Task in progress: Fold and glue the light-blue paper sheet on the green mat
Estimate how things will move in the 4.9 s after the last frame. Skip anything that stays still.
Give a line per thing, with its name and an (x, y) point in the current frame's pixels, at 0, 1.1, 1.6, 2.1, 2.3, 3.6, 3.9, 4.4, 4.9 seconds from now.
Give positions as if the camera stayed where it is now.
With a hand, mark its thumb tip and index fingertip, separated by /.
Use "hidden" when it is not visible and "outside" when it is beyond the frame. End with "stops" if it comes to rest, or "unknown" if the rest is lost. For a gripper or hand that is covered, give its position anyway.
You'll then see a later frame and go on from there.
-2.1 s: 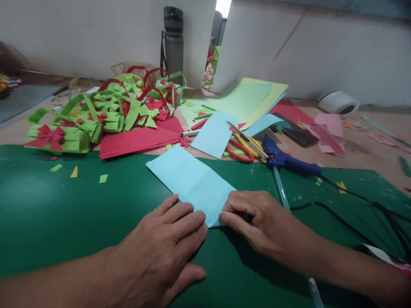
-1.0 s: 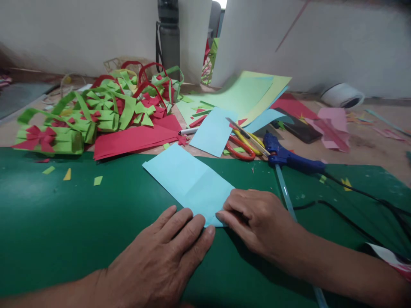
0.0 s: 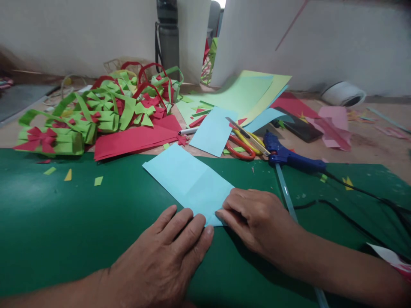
light-blue folded paper sheet: (189, 183) (189, 183) (189, 183) (189, 181) (190, 182) (200, 185) (197, 188) (196, 186) (194, 185)
left hand: outside/(212, 235) (208, 302)/(211, 234) outside/(212, 235) outside/(222, 249) outside/(226, 249) outside/(221, 250) outside/(233, 250) outside/(226, 252) (224, 295)/(225, 252)
right hand: (221, 209)/(231, 220) (227, 208)/(235, 221) (226, 206)/(234, 219) (224, 207)/(230, 211) (224, 206)/(231, 211) (272, 239)/(248, 228) (277, 219)/(251, 218) (258, 230)/(243, 225) (226, 221)/(233, 229)

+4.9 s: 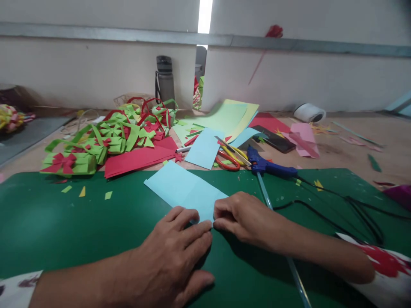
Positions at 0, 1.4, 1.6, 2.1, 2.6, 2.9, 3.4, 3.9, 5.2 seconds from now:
left hand: (215, 277)/(215, 245) (195, 254)/(204, 239) (193, 247)/(198, 240) (194, 243)/(196, 238) (191, 224)/(201, 230) (199, 227)/(199, 232) (199, 225)/(196, 230) (196, 241)/(197, 244) (204, 259)/(203, 236)
right hand: (216, 222)/(222, 228) (217, 223)/(226, 228) (217, 223)/(226, 228) (217, 208)/(216, 208) (213, 219)/(215, 221) (214, 219)/(216, 222) (212, 218)/(217, 222) (209, 212)/(217, 216) (227, 224)/(208, 216)

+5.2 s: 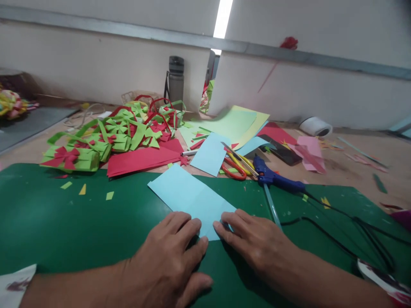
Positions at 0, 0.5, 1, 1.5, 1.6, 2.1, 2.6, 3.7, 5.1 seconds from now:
light-blue folded paper sheet: (194, 200) (193, 199) (193, 199) (194, 201) (193, 201) (195, 201) (197, 200) (196, 202) (184, 211)
left hand: (209, 276)/(208, 248) (212, 272)/(210, 242) (211, 279)/(211, 240) (217, 288)/(213, 245) (216, 287)/(214, 248) (212, 281)/(213, 247) (211, 279)/(213, 249) (209, 269)/(208, 250) (248, 302)/(231, 231)
right hand: (235, 238)/(214, 227) (235, 231)/(216, 224) (232, 235)/(215, 226) (230, 251)/(217, 244) (230, 258)/(216, 245) (245, 246)/(231, 239) (268, 230)/(245, 229) (242, 249)/(226, 239) (252, 227)/(222, 216)

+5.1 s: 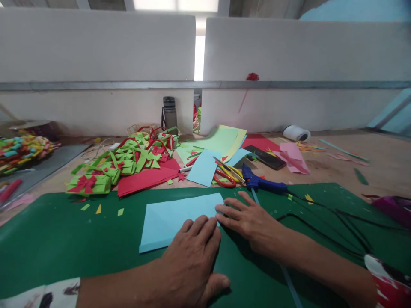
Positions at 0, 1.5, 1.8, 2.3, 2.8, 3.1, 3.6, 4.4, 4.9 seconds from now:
light-blue folded paper sheet: (182, 218) (174, 227) (174, 238) (179, 244) (182, 244) (181, 244) (182, 234) (186, 208) (186, 209)
left hand: (236, 283)/(223, 231) (234, 287)/(223, 232) (195, 209)/(195, 193) (193, 211)/(190, 206) (200, 194)/(199, 189) (201, 194)/(200, 189) (202, 178)/(200, 178) (153, 222)/(180, 212) (165, 239)/(181, 234)
right hand: (242, 227)/(216, 220) (210, 198)/(205, 185) (211, 211)/(201, 183) (210, 212)/(197, 184) (211, 213)/(198, 185) (210, 212)/(198, 185) (208, 197)/(209, 171) (209, 181)/(213, 163) (210, 183)/(211, 164)

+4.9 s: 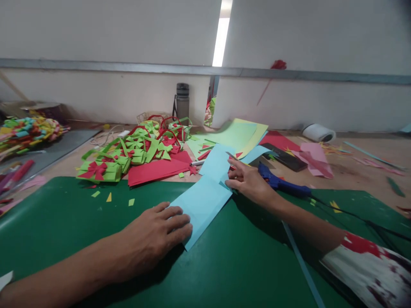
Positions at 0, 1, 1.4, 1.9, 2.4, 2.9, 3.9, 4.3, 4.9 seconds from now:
left hand: (178, 237)/(195, 233) (194, 261)/(196, 238) (194, 243)/(197, 247) (196, 252)/(200, 252) (195, 243)/(202, 246) (197, 234)/(204, 240) (195, 218)/(194, 229) stops
right hand: (225, 181)/(226, 161) (213, 230)/(217, 234) (217, 226)/(217, 233) (220, 255)/(213, 266) (219, 253)/(213, 264) (220, 251)/(213, 262) (216, 245)/(207, 235) (218, 245)/(207, 234) (224, 258)/(212, 246)

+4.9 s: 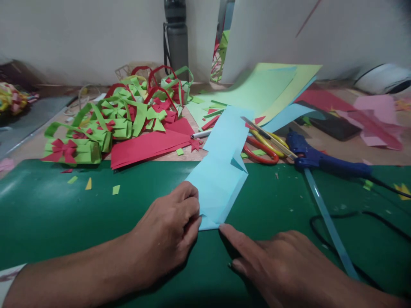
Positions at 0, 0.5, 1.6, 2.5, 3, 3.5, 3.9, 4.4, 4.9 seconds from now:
right hand: (237, 259)/(221, 242) (242, 256)/(219, 233) (245, 259)/(216, 231) (242, 259)/(216, 230) (243, 255)/(214, 228) (241, 261)/(214, 231) (244, 260)/(215, 230) stops

